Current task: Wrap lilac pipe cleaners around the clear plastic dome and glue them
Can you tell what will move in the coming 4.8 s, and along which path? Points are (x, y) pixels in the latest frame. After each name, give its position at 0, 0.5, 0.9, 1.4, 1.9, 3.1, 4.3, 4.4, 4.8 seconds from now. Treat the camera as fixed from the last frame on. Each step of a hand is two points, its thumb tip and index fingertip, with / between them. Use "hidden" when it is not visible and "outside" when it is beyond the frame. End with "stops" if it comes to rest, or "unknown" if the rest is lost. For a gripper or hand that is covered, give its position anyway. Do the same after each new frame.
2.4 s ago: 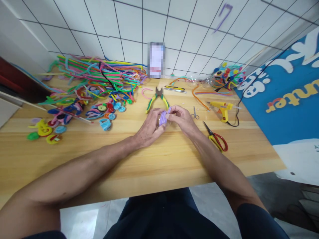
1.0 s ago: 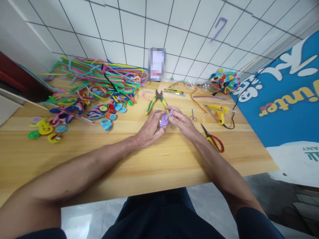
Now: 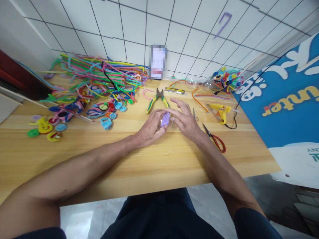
yellow hot glue gun: (221, 111) (221, 111) (221, 111) (221, 111) (217, 102) (190, 112) stops
left hand: (166, 127)/(169, 114) (166, 127)/(169, 115) (166, 127)/(169, 115) (165, 126)/(166, 113) (165, 125)/(165, 111) stops
right hand: (169, 118)/(163, 113) (169, 118)/(168, 118) (168, 119)/(168, 117) (232, 113)/(235, 114) (214, 108)/(213, 108) (184, 119)/(188, 122) (185, 120)/(184, 117) stops

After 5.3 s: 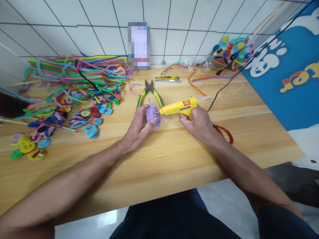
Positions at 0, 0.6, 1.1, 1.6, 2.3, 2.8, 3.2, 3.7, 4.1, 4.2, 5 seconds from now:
yellow hot glue gun: (181, 107) (182, 108) (227, 78) (229, 91) (221, 94) stops
left hand: (154, 121)/(152, 107) (154, 121)/(152, 107) (154, 121)/(152, 107) (155, 122)/(154, 108) (157, 124)/(157, 109) (157, 125)/(158, 110) stops
right hand: (183, 115)/(180, 114) (182, 116)/(181, 115) (214, 88)/(216, 87) (222, 99)/(228, 97) (150, 112)/(151, 107) (153, 114)/(159, 111) (154, 114)/(160, 111) (153, 115)/(160, 112) (150, 117)/(159, 113) (151, 118)/(159, 113) (153, 115)/(160, 113)

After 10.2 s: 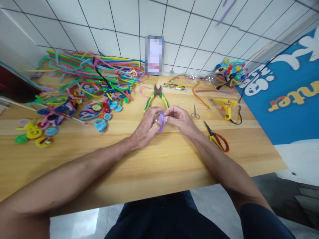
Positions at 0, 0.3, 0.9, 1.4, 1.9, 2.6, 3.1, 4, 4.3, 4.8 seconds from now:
clear plastic dome with lilac pipe cleaners: (160, 121) (160, 121) (159, 118) (158, 118) (159, 119) (159, 119) (157, 116) stops
left hand: (160, 122)/(163, 113) (161, 122)/(165, 116) (162, 123)/(162, 112) (162, 122)/(160, 111) (163, 123)/(162, 111) (164, 125)/(162, 111) (161, 118)/(158, 109) (156, 111)/(154, 107) stops
right hand: (162, 119)/(166, 116) (162, 119)/(166, 116) (163, 120)/(164, 116) (165, 121)/(164, 115) (165, 121)/(165, 115) (164, 120)/(164, 116) (163, 117)/(165, 113) (163, 120)/(158, 119) (163, 120)/(158, 121) (163, 121)/(158, 122)

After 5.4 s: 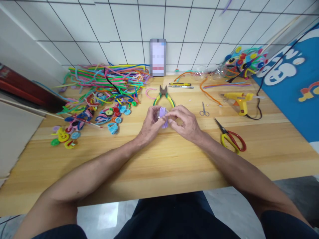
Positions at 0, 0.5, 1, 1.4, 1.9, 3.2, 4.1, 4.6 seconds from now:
left hand: (166, 116)/(161, 109) (166, 120)/(162, 108) (168, 122)/(163, 108) (168, 120)/(163, 109) (169, 119)/(163, 109) (170, 128)/(166, 109) (169, 125)/(165, 110) (168, 125)/(167, 110)
right hand: (170, 120)/(164, 118) (171, 120)/(165, 118) (170, 120)/(167, 117) (170, 121)/(166, 118) (170, 122)/(165, 118) (174, 112)/(174, 114) (183, 106)/(183, 113) (223, 123)/(217, 125)

